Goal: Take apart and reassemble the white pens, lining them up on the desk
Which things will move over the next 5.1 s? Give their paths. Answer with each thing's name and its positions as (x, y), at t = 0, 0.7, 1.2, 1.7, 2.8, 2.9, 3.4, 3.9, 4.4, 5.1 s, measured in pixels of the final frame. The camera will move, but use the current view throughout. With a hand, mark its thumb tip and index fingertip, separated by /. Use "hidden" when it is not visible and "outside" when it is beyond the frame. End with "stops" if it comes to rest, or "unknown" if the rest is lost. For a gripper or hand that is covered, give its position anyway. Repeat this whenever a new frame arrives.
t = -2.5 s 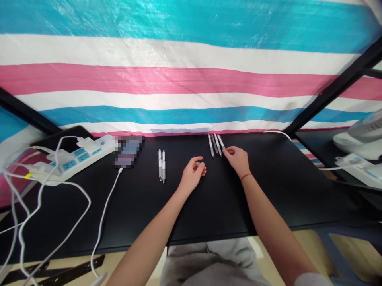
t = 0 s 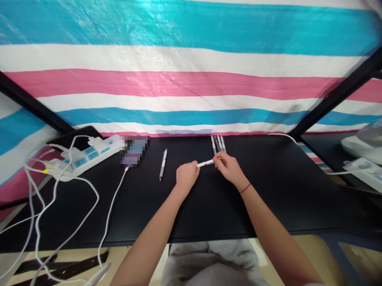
white pen with grey grip: (204, 164) (204, 164) (210, 158) (210, 157) (210, 156) (210, 154) (210, 155) (210, 155) (209, 155) (212, 147)
left hand: (197, 166)/(196, 169) (196, 166)/(195, 169) (198, 160)/(201, 160) (195, 157)/(199, 153) (197, 157)/(197, 154) (198, 157)/(197, 155) (197, 156)/(197, 154) (197, 156)/(197, 154) (195, 155)/(196, 154) (189, 152)/(190, 151)
right hand: (215, 159)/(215, 163) (214, 159)/(216, 163) (223, 151)/(226, 158) (224, 150)/(223, 153) (224, 151)/(225, 155) (223, 153)/(225, 152) (225, 150)/(226, 153) (224, 150)/(225, 156) (224, 152)/(225, 155) (236, 146)/(239, 145)

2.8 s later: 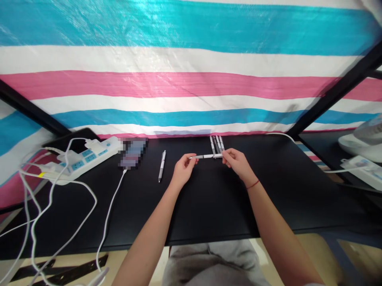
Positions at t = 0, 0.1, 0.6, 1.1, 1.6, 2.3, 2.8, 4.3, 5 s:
white pen with grey grip: (208, 156) (209, 155) (209, 156) (208, 156) (208, 156) (211, 148) (210, 151) stops
left hand: (196, 158)/(195, 155) (196, 158)/(195, 155) (195, 157)/(195, 155) (195, 157)/(195, 155) (194, 156)/(194, 155) (187, 153)/(189, 152) (189, 154)/(191, 153) (194, 156)/(192, 156) (194, 156)/(193, 157)
right hand: (223, 152)/(224, 156) (222, 154)/(223, 153) (224, 150)/(224, 153) (223, 151)/(223, 157) (222, 153)/(223, 156) (234, 146)/(237, 145) (229, 148)/(230, 147) (227, 149)/(225, 149) (227, 149)/(226, 150)

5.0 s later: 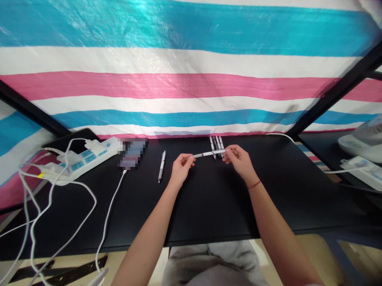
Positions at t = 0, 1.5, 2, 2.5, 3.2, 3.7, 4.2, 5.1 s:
white pen with grey grip: (209, 153) (210, 154) (211, 155) (217, 159) (215, 166) (214, 168) stops
left hand: (194, 157)/(192, 157) (194, 157)/(193, 157) (196, 160)/(197, 158) (212, 173)/(213, 169) (217, 177)/(212, 169) (217, 176)/(215, 166) stops
right hand: (227, 150)/(226, 151) (228, 150)/(226, 149) (228, 150)/(228, 153) (222, 151)/(228, 141) (216, 158)/(218, 148) (214, 159)/(217, 149) stops

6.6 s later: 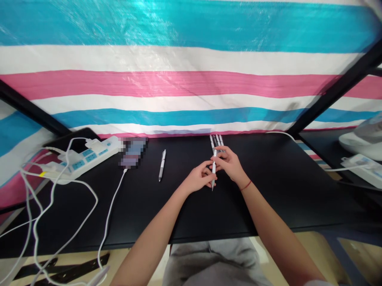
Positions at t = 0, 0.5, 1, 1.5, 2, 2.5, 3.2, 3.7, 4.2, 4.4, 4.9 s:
white pen with grey grip: (214, 168) (203, 156) (231, 142) (226, 145) stops
white pen with grey grip: (162, 164) (162, 164) (162, 164) (162, 164) (164, 160) (206, 161) (207, 158) stops
left hand: (217, 175)/(216, 164) (209, 164)/(203, 154) (204, 162)/(201, 154) (204, 165)/(205, 161) (168, 160)/(162, 157) (203, 165)/(206, 160) (201, 163)/(202, 159) (201, 163)/(201, 163) (201, 163)/(202, 160) (199, 162)/(200, 164) (199, 161)/(200, 160)
right hand: (214, 158)/(214, 149) (211, 161)/(212, 155) (230, 152)/(229, 153) (229, 152)/(228, 153) (234, 149)/(231, 148) (212, 157)/(214, 166) (217, 152)/(218, 163) (218, 154)/(219, 162) (223, 149)/(223, 160) stops

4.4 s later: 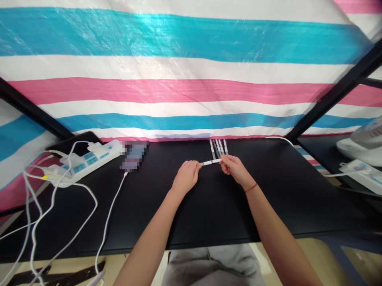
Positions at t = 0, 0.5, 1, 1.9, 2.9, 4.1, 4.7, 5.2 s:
white pen with grey grip: (209, 162) (209, 162) (207, 162) (208, 159) (208, 158) (208, 157) (211, 151) (212, 152)
left hand: (199, 166)/(200, 168) (199, 165)/(201, 164) (195, 164)/(196, 167) (193, 160)/(195, 158) (194, 161)/(194, 158) (195, 160)/(194, 158) (189, 157)/(188, 156) (190, 157)/(190, 157)
right hand: (221, 155)/(222, 165) (222, 157)/(222, 163) (220, 158)/(220, 165) (222, 154)/(221, 158) (222, 156)/(222, 159) (223, 156)/(223, 154) (236, 150)/(237, 146) (235, 150)/(237, 148)

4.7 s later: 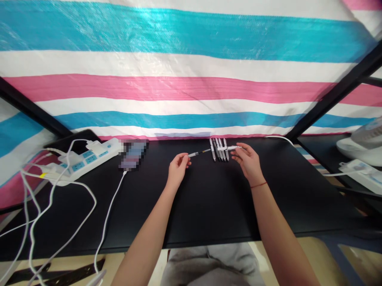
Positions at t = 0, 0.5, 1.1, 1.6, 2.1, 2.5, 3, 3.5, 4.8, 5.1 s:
white pen with grey grip: (211, 150) (212, 151) (211, 152) (211, 154) stops
left hand: (188, 155)/(188, 155) (190, 156)/(190, 156) (191, 157)/(191, 156) (193, 158)/(193, 157) (194, 159)/(194, 158) (193, 158)/(193, 158) (193, 158)/(193, 158) (193, 158)/(194, 158) (194, 160)/(194, 159) (196, 159)/(196, 161)
right hand: (236, 149)/(237, 145) (236, 149)/(238, 147) (233, 149)/(235, 147) (229, 151)/(230, 149) (224, 154)/(225, 154) (225, 153)/(225, 153) (225, 154)/(224, 155) (226, 153)/(225, 152) (225, 153)/(227, 160) (224, 152)/(225, 150)

